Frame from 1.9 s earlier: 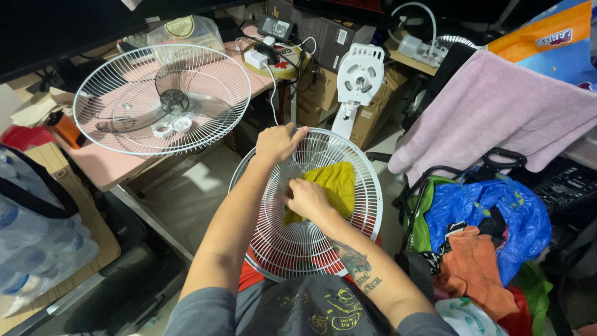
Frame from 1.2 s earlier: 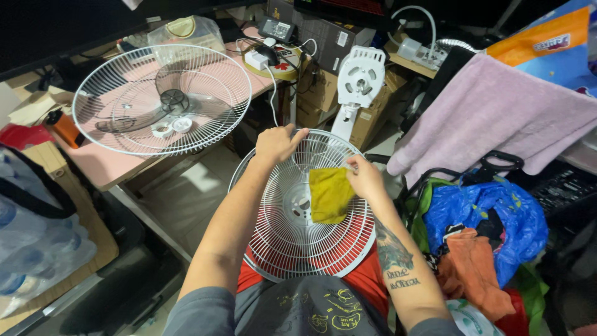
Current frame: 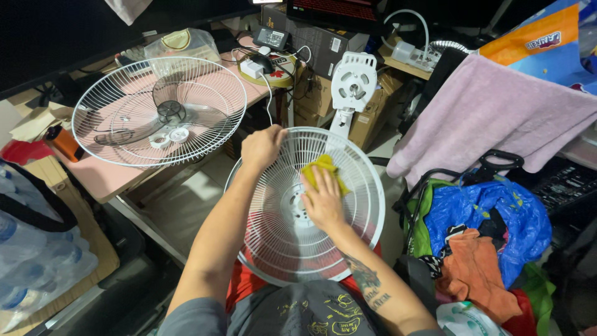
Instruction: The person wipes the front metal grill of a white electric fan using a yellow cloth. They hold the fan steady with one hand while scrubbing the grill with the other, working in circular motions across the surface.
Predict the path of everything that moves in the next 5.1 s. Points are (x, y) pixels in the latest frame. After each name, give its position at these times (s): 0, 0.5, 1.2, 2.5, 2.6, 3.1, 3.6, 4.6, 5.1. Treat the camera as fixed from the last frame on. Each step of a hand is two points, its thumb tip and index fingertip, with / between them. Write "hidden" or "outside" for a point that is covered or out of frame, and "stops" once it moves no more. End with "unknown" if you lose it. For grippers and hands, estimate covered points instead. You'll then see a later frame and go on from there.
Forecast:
white round fan grill: (305, 205) (319, 206) (317, 207) (307, 206) (307, 206) (312, 210) (308, 211) (315, 208) (314, 208)
yellow cloth: (323, 175) (312, 162) (329, 161) (370, 164) (364, 158) (329, 178) (313, 178) (330, 194) (315, 207)
left hand: (285, 132)/(280, 135) (282, 141)/(277, 144) (278, 143)/(273, 146) (282, 139)/(274, 144) (283, 139)/(276, 143) (286, 140)/(278, 146) (279, 141)/(271, 148) (268, 153)/(265, 158) (264, 154)/(262, 161)
right hand: (302, 196)/(303, 175) (292, 184)/(293, 160) (307, 168)/(319, 147) (382, 156)/(381, 155) (365, 158)/(367, 156) (307, 188)/(309, 166) (289, 197)/(288, 176) (307, 207)/(318, 183) (300, 231)/(297, 212)

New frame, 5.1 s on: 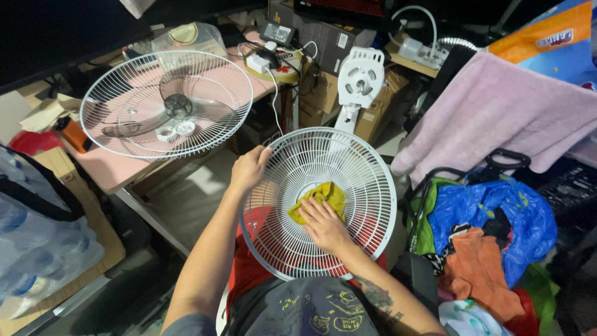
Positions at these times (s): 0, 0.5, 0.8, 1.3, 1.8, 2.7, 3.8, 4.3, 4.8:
white round fan grill: (318, 203) (322, 203) (321, 194) (338, 201) (350, 211) (320, 188) (318, 189) (319, 192) (320, 194)
yellow cloth: (319, 203) (326, 197) (337, 186) (337, 150) (333, 163) (348, 144) (323, 168) (335, 132) (339, 137)
left hand: (269, 149)/(267, 156) (269, 152)/(269, 156) (267, 147)/(265, 149) (323, 191)/(319, 144) (311, 153)/(308, 119) (307, 112)/(297, 121) (280, 122)/(279, 128) (269, 135)/(270, 139) (305, 119)/(303, 122)
right hand: (304, 226)/(301, 207) (306, 213)/(307, 194) (332, 199)/(330, 186) (345, 144)/(344, 126) (350, 184)/(333, 143) (326, 165)/(323, 139) (299, 192)/(302, 165) (312, 132)/(320, 114) (313, 149)/(318, 124)

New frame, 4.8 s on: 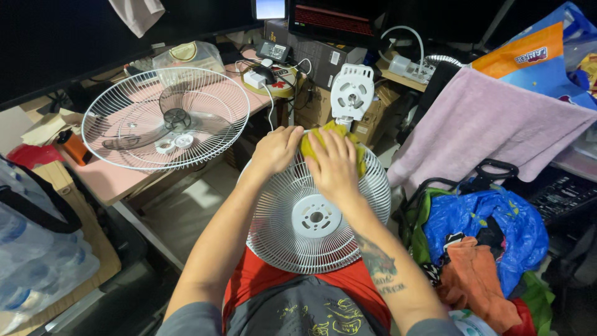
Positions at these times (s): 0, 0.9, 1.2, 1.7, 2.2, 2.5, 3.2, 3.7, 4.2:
yellow cloth: (332, 147) (321, 147) (318, 188) (308, 155) (318, 173) (320, 188) (299, 157) (305, 159) (314, 192)
left hand: (300, 131)/(298, 134) (284, 139)/(286, 135) (277, 137)/(279, 135) (276, 143)/(277, 138) (271, 144)/(272, 140) (265, 148)/(266, 143) (248, 167)/(249, 162) (289, 116)/(295, 123) (289, 127)/(287, 136)
right hand: (307, 160)/(312, 135) (298, 164)/(304, 136) (297, 215)/(300, 189) (300, 151)/(308, 130) (300, 187)/(304, 162) (302, 201)/(307, 178) (285, 151)/(299, 125) (294, 162)/(306, 133) (304, 197)/(313, 172)

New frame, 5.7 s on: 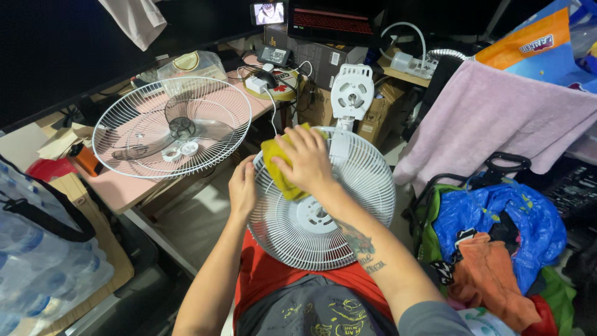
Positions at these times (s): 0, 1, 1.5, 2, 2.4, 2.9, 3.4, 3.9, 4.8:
white round fan grill: (321, 198) (323, 198) (321, 195) (320, 180) (316, 183) stops
yellow cloth: (289, 161) (295, 164) (301, 163) (312, 155) (305, 155) (307, 174) (300, 154) (307, 176) (302, 153)
left hand: (249, 164)/(254, 157) (249, 172)/(253, 165) (272, 136)/(279, 138) (281, 133)/(279, 128) (274, 140)/(271, 133) (269, 144)/(267, 137) (263, 150)/(261, 143) (258, 154)/(257, 149) (289, 120)/(284, 114)
right hand: (276, 159)/(280, 136) (276, 151)/(287, 132) (292, 174)/(285, 157) (300, 163)/(306, 137) (293, 167)/(299, 140) (296, 184)/(299, 159) (292, 157)/(298, 132) (295, 182)/(302, 155) (294, 154)/(299, 129)

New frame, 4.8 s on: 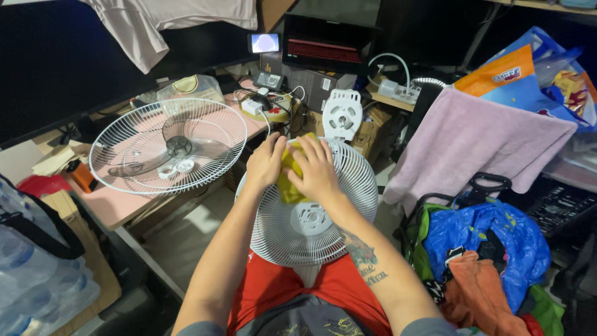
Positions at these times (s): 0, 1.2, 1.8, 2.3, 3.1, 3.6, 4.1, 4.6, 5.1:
yellow cloth: (295, 170) (303, 175) (296, 171) (296, 169) (310, 212) (305, 164) (307, 199) (306, 165) (304, 164)
left hand: (282, 139)/(278, 133) (277, 156)/(270, 151) (262, 167)/(258, 159) (258, 168)/(258, 163) (281, 150)/(276, 146) (281, 153)/(275, 149) (269, 154)/(264, 151) (266, 168)/(262, 160) (282, 155)/(267, 138)
right hand: (287, 171)/(292, 147) (284, 186)/(291, 159) (281, 174)/(286, 150) (284, 160)/(292, 140) (298, 222)/(301, 198) (298, 152)/(303, 131) (294, 212)/(294, 190) (294, 167)/(300, 144) (292, 163)/(299, 139)

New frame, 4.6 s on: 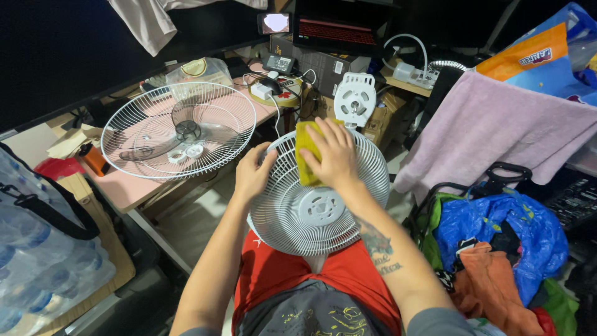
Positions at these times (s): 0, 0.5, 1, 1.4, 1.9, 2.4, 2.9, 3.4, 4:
white round fan grill: (317, 191) (318, 189) (316, 191) (319, 198) (320, 208) (317, 206) (317, 211) (316, 205) (319, 210)
yellow cloth: (315, 151) (313, 150) (316, 153) (322, 163) (319, 178) (321, 175) (318, 191) (315, 194) (313, 165)
left hand: (274, 154)/(270, 145) (291, 140)/(275, 123) (276, 131)/(275, 145) (282, 138)/(278, 156) (313, 152)/(316, 136) outside/(489, 323) (353, 145)/(343, 120) (313, 128)/(303, 136) (301, 131)/(300, 138)
right hand: (303, 153)/(310, 129) (301, 149)/(308, 124) (303, 154)/(311, 125) (307, 160)/(319, 127) (307, 171)/(317, 138) (308, 173)/(319, 139) (306, 169)/(316, 146) (298, 202)/(306, 170) (305, 153)/(313, 129)

